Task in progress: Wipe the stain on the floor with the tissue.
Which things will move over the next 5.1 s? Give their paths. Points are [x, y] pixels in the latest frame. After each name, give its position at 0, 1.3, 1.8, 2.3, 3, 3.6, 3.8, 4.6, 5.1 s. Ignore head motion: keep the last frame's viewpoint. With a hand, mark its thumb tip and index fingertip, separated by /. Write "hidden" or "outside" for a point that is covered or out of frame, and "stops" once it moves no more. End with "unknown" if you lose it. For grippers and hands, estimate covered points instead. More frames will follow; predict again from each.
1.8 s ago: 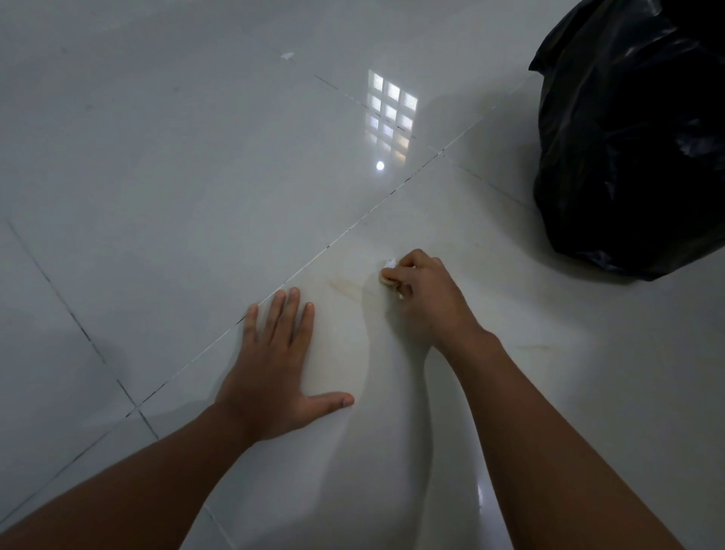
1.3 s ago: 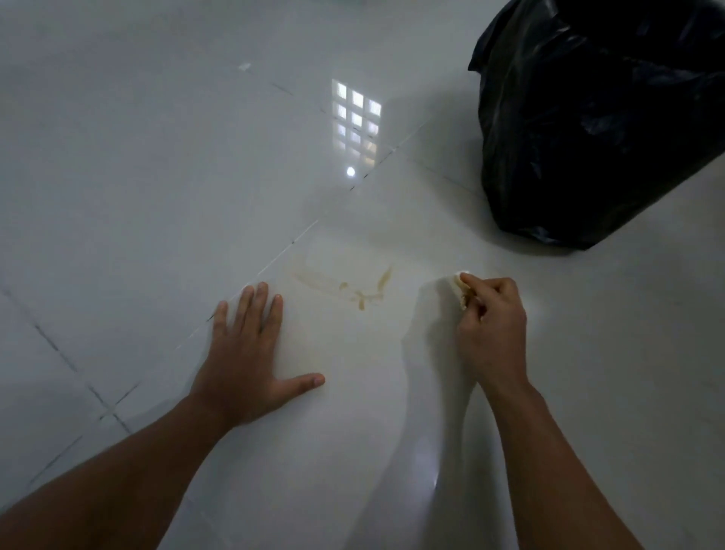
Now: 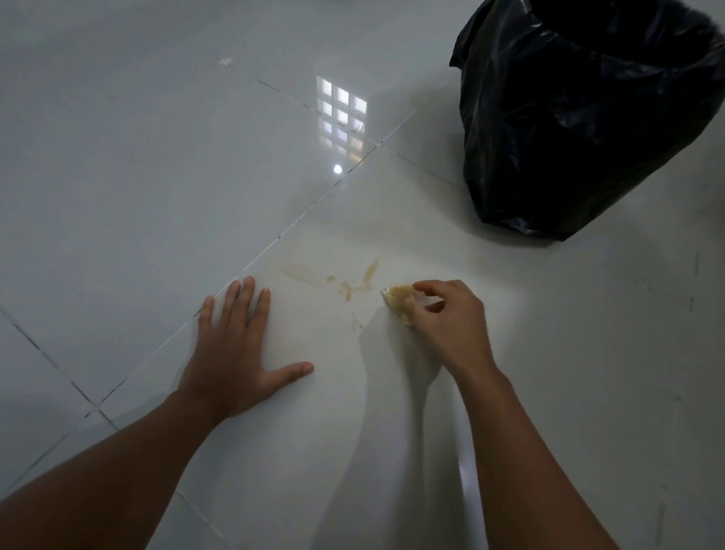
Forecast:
small crumpled stained tissue: [399, 299] [435, 295] [323, 312] [394, 248] [371, 282] [288, 340] [265, 326] [371, 265] [273, 268]
left hand: [309, 363]/[263, 300] [309, 362]/[264, 300] [309, 360]/[263, 299] [308, 360]/[263, 301] [309, 360]/[263, 302] [283, 384]/[232, 296] [284, 384]/[232, 295] [283, 375]/[233, 300] [281, 374]/[233, 301]
right hand: [410, 292]/[412, 286] [438, 288]/[440, 291] [321, 309]/[329, 317] [404, 248]/[402, 242] [376, 281]/[380, 281] [299, 346]/[295, 340] [274, 334]/[278, 334] [379, 269]/[377, 261] [294, 263]/[269, 259]

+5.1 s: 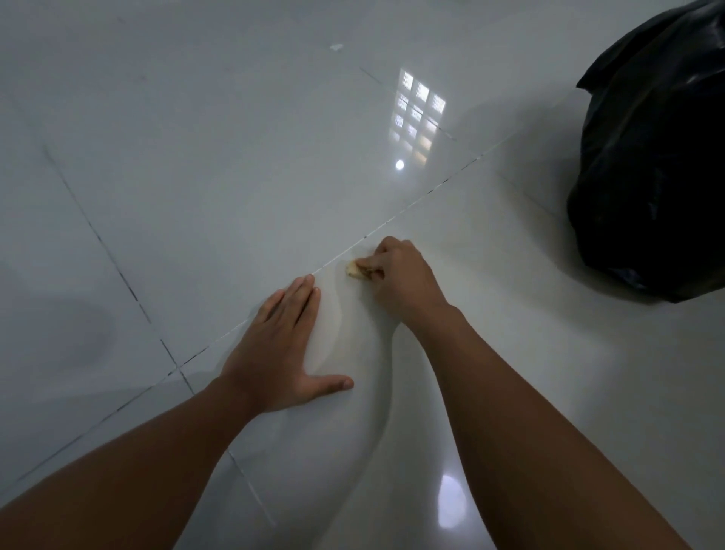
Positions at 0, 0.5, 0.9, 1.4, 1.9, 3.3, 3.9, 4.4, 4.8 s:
small crumpled stained tissue: [356, 269] [449, 269] [391, 289] [413, 333] [351, 287] [429, 366] [442, 326] [329, 319] [430, 351]
right hand: [379, 269]/[354, 259] [464, 279]/[454, 261] [403, 303]/[393, 296] [422, 350]/[411, 330] [351, 294]/[358, 300] [441, 382]/[435, 357] [455, 344]/[450, 340] [341, 335]/[341, 333] [438, 362]/[446, 364]

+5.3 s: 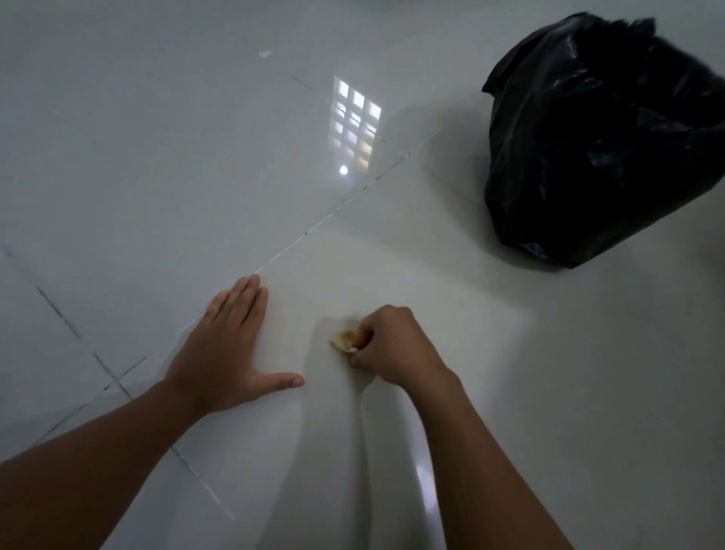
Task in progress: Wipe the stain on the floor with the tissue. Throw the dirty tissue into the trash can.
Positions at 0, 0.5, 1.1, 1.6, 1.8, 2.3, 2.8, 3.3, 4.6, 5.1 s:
small crumpled stained tissue: [346, 341] [406, 359] [363, 315] [432, 316] [482, 296] [390, 325] [273, 331] [452, 329] [392, 349] [431, 354]
left hand: [300, 377]/[259, 300] [298, 375]/[254, 302] [297, 375]/[253, 298] [296, 369]/[256, 298] [295, 372]/[255, 299] [298, 373]/[255, 298] [295, 395]/[257, 284] [298, 394]/[259, 288] [337, 365]/[332, 312] [428, 358]/[426, 352]
right hand: [355, 360]/[359, 357] [412, 374]/[416, 377] [372, 329]/[372, 325] [441, 323]/[442, 323] [495, 312]/[487, 303] [401, 334]/[395, 325] [286, 334]/[281, 331] [463, 341]/[460, 328] [403, 357]/[398, 357] [432, 358]/[436, 350]

